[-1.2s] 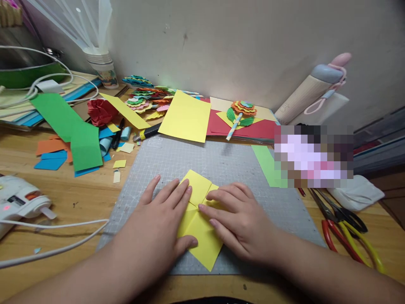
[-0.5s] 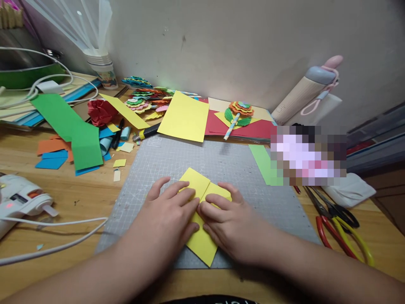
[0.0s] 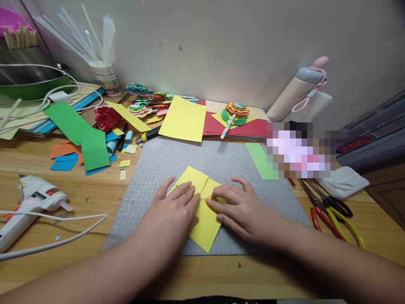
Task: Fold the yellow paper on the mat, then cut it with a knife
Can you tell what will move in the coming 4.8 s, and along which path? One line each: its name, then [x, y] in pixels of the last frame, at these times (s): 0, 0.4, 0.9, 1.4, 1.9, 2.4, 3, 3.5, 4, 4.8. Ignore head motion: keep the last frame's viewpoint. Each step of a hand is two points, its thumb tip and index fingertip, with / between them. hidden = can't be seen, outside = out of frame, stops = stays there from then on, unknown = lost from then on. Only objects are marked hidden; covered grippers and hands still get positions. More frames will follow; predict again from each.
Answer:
left hand: [196, 211]/[201, 200] [193, 211]/[200, 208] [193, 214]/[202, 206] [193, 215]/[201, 201] [182, 204]/[201, 204] [186, 207]/[200, 203] [190, 216]/[200, 199] [188, 215]/[200, 200] [192, 216]/[201, 202] [183, 203]/[191, 196]
right hand: [219, 214]/[206, 205] [216, 222]/[203, 210] [211, 217]/[200, 204] [215, 222]/[208, 215] [226, 236]/[217, 234] [203, 266]/[193, 253] [207, 218]/[196, 195] [215, 201]/[201, 195] [219, 189]/[211, 175] [200, 224]/[193, 200]

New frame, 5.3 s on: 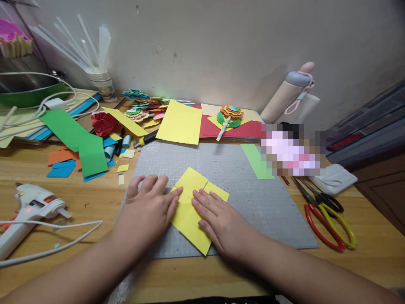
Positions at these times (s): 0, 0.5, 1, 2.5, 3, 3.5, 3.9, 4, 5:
left hand: [178, 198]/[183, 193] [175, 194]/[180, 191] [192, 205]/[193, 201] [183, 207]/[186, 191] [183, 207]/[182, 188] [183, 207]/[182, 189] [183, 207]/[183, 190] [182, 206]/[182, 190] [174, 220]/[175, 205]
right hand: [201, 221]/[191, 201] [206, 210]/[191, 204] [206, 212]/[191, 203] [212, 192]/[200, 186] [210, 197]/[201, 182] [203, 213]/[192, 200] [201, 218]/[188, 204] [202, 217]/[188, 205] [203, 221]/[191, 202]

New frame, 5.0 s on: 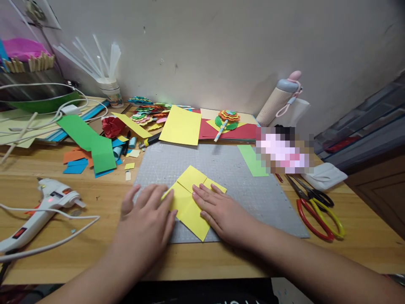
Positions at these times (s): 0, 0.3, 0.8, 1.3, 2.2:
folded yellow paper: [193, 198] [196, 198] [198, 197] [201, 199] [187, 187]
left hand: [176, 208]/[177, 197] [199, 209]/[199, 187] [199, 228]/[196, 189] [196, 215]/[203, 215] [178, 194]/[185, 190]
right hand: [202, 212]/[191, 196] [201, 218]/[191, 196] [212, 211]/[208, 181] [221, 212]/[208, 195] [198, 202]/[188, 188]

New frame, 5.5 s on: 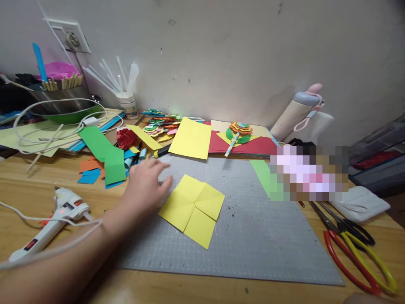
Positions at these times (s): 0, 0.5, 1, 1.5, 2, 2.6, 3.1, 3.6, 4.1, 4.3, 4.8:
folded yellow paper: [193, 206] [193, 206] [193, 206] [198, 210] [195, 208] [202, 208] stops
black and yellow utility knife: [162, 151] [163, 149] [211, 206] [262, 227] [278, 233] [271, 261] [262, 251] [259, 243] [260, 248] [256, 246] [253, 245]
left hand: [170, 176]/[170, 169] [166, 152]/[161, 150] [200, 203]/[198, 204] [200, 202]/[203, 197] [186, 241]/[201, 201] [207, 241]/[210, 214] [204, 216]/[214, 212] [204, 216]/[215, 213] [203, 216]/[216, 213] [203, 216]/[216, 213] [199, 213]/[204, 215]

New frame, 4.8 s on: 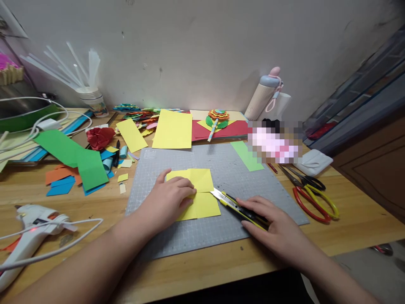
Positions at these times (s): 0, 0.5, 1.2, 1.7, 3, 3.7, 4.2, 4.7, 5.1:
black and yellow utility knife: [242, 211] [241, 215] [237, 215] [240, 215] [231, 215] [225, 220] [223, 221] [227, 225] [245, 212]
left hand: [191, 197]/[197, 198] [192, 197]/[197, 200] [190, 198]/[196, 196] [189, 200]/[195, 194] [189, 200]/[196, 190] stops
right hand: [248, 220]/[236, 203] [244, 225]/[232, 207] [245, 227]/[231, 208] [245, 225]/[231, 207] [237, 228]/[225, 210] [232, 235]/[220, 217] [231, 238]/[219, 219] [236, 242]/[222, 220] [251, 225]/[241, 204]

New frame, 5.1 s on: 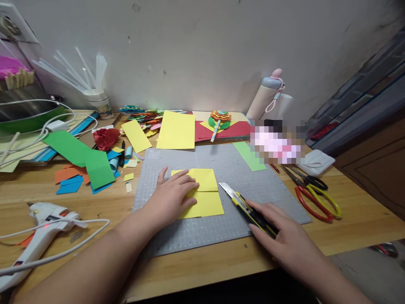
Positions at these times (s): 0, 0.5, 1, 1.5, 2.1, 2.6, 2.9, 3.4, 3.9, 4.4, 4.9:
black and yellow utility knife: [248, 210] [233, 215] [234, 215] [247, 233] [233, 238] [234, 245] [232, 242] [232, 236] [231, 233] [230, 241] [229, 234]
left hand: [194, 199]/[200, 188] [194, 199]/[199, 189] [199, 216]/[200, 189] [195, 223]/[197, 202] [197, 205]/[195, 201] [196, 200]/[193, 200] [195, 200]/[193, 200] [195, 200]/[194, 200] [193, 197]/[197, 192] [192, 198]/[195, 200] [192, 199]/[196, 200]
right hand: [254, 223]/[245, 203] [242, 229]/[228, 208] [241, 230]/[230, 206] [256, 243]/[239, 225] [251, 251]/[230, 235] [249, 260]/[227, 241] [248, 253]/[226, 236] [245, 246]/[224, 230] [243, 243]/[223, 227] [244, 252]/[223, 237] [241, 243]/[222, 228]

